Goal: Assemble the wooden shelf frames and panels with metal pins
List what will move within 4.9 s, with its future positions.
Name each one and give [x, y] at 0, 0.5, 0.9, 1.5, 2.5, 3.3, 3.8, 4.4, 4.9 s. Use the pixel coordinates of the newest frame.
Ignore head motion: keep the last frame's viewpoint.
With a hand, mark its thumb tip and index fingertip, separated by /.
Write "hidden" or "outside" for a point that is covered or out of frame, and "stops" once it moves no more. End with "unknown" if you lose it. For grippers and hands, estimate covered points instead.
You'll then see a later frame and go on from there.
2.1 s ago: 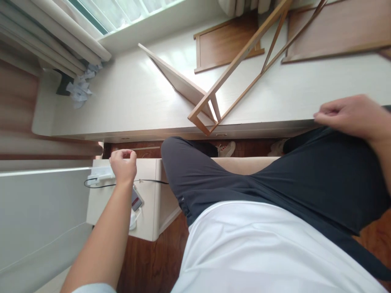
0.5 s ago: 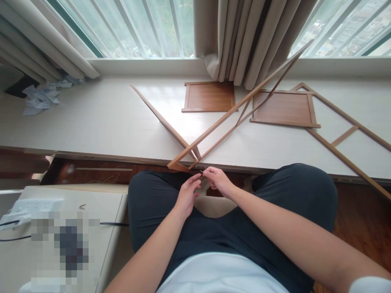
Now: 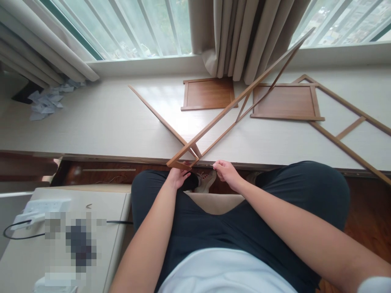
wooden side frame with attached panel: [226, 111] [230, 110] [234, 116] [233, 119] stops
left hand: [185, 163]/[187, 162] [197, 165]/[198, 164] [204, 166]/[205, 165] [205, 164]/[207, 165] stops

